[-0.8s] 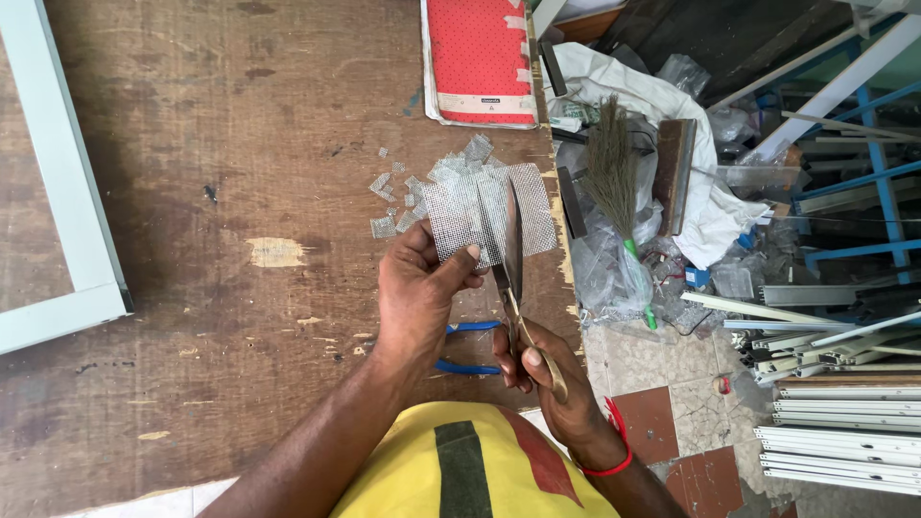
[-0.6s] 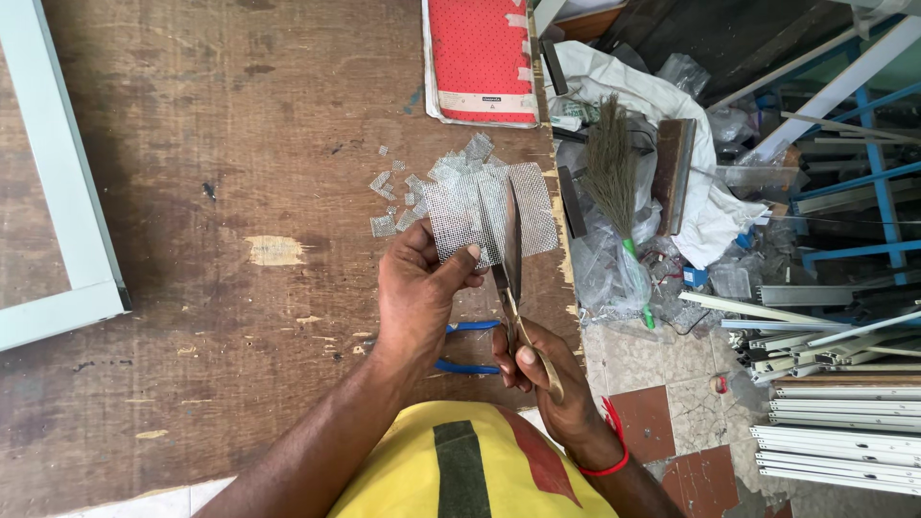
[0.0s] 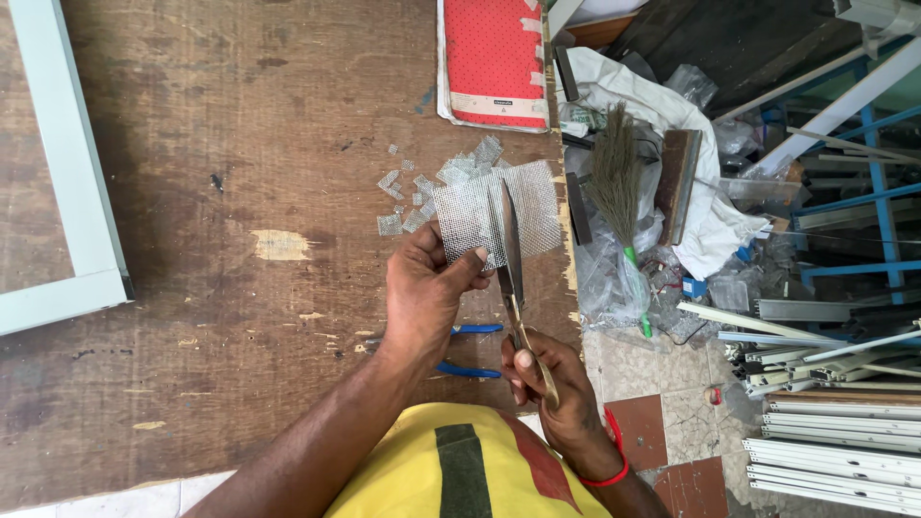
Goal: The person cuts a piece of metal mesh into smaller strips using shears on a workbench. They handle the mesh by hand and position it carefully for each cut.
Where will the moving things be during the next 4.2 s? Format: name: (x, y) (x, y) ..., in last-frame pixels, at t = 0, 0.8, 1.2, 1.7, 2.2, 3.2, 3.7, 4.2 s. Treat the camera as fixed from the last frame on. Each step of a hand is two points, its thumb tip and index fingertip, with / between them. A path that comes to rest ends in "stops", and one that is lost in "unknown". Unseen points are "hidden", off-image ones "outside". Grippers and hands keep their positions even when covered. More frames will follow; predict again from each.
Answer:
piece of metal mesh: (492, 214) (493, 248) (495, 253) (468, 255) (472, 211) (501, 239) stops
left hand: (482, 251)/(476, 235) (485, 233)/(481, 240) (490, 238)/(481, 254) (463, 229)/(458, 229) (451, 220)/(437, 223) (492, 253)/(471, 250) stops
right hand: (523, 352)/(507, 367) (524, 352)/(504, 364) (518, 350)/(505, 369) (540, 344)/(514, 358) (532, 359)/(504, 366) (532, 357)/(505, 365) (526, 354)/(511, 373) (521, 356)/(509, 379)

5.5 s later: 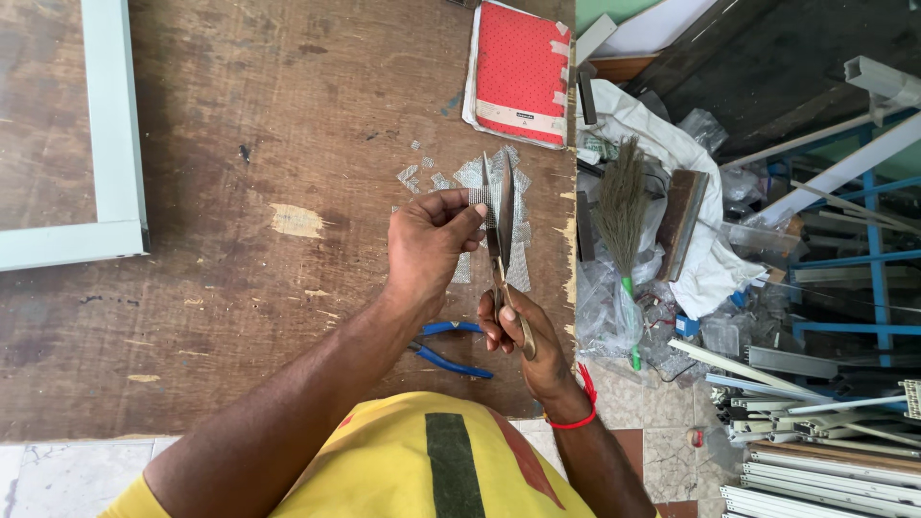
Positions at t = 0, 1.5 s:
right hand: (507, 307)/(483, 313) (495, 311)/(485, 332)

